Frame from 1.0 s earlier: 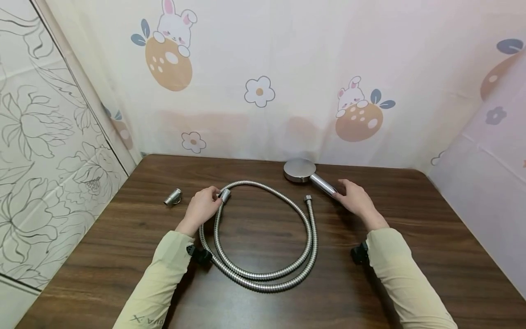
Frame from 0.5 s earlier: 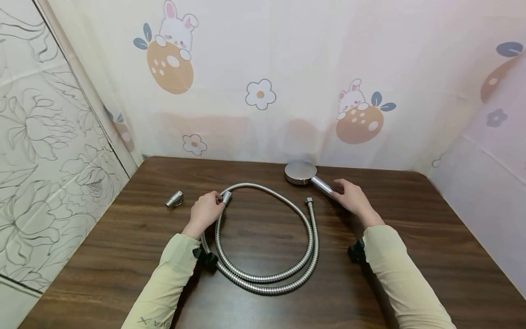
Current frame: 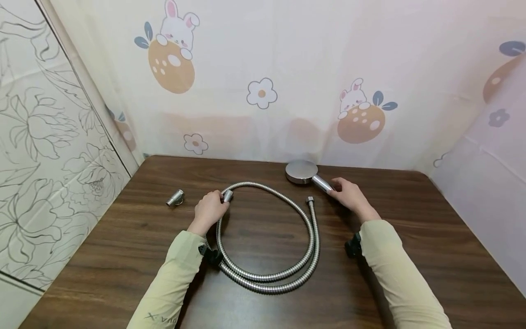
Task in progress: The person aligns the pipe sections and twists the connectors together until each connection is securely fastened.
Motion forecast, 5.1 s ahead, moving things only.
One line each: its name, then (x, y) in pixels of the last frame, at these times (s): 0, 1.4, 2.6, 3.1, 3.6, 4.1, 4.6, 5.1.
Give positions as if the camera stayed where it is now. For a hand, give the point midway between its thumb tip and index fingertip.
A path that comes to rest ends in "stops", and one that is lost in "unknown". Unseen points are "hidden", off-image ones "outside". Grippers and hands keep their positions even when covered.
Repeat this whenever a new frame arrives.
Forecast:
chrome handheld shower head: (314, 178) (313, 180) (312, 179) (309, 178) (306, 176) (305, 174) stops
left hand: (232, 201) (235, 199) (241, 197) (245, 197) (246, 198) (249, 199) (252, 196) (254, 196)
right hand: (339, 186) (330, 191) (324, 191) (318, 190) (315, 184) (314, 183) (311, 183) (308, 181)

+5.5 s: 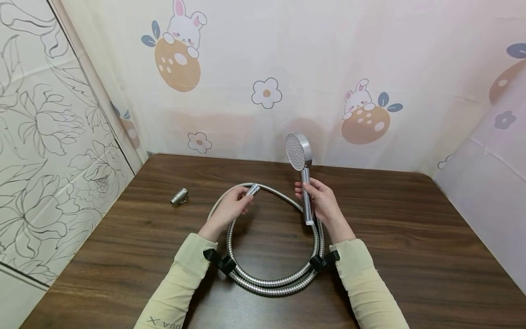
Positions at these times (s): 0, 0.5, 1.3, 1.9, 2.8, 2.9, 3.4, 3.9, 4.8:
chrome handheld shower head: (306, 171) (306, 170) (306, 166) (306, 164) (306, 159) (306, 158) (308, 155) (309, 150) (311, 147)
left hand: (261, 196) (265, 195) (269, 197) (271, 198) (274, 198) (273, 197) (272, 197) (275, 199) (277, 199)
right hand: (311, 181) (311, 180) (310, 176) (310, 173) (307, 167) (307, 166) (307, 164) (308, 158) (309, 153)

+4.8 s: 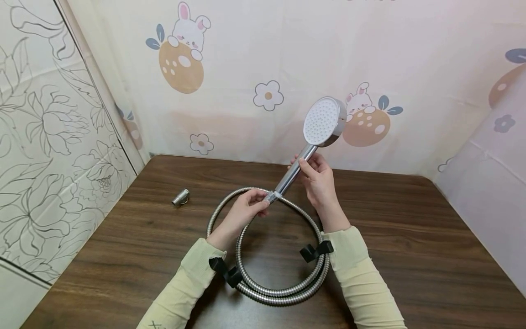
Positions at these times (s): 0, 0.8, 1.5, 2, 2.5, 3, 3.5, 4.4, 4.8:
chrome handheld shower head: (312, 148) (318, 150) (324, 155) stops
right hand: (310, 154) (317, 156) (320, 160) stops

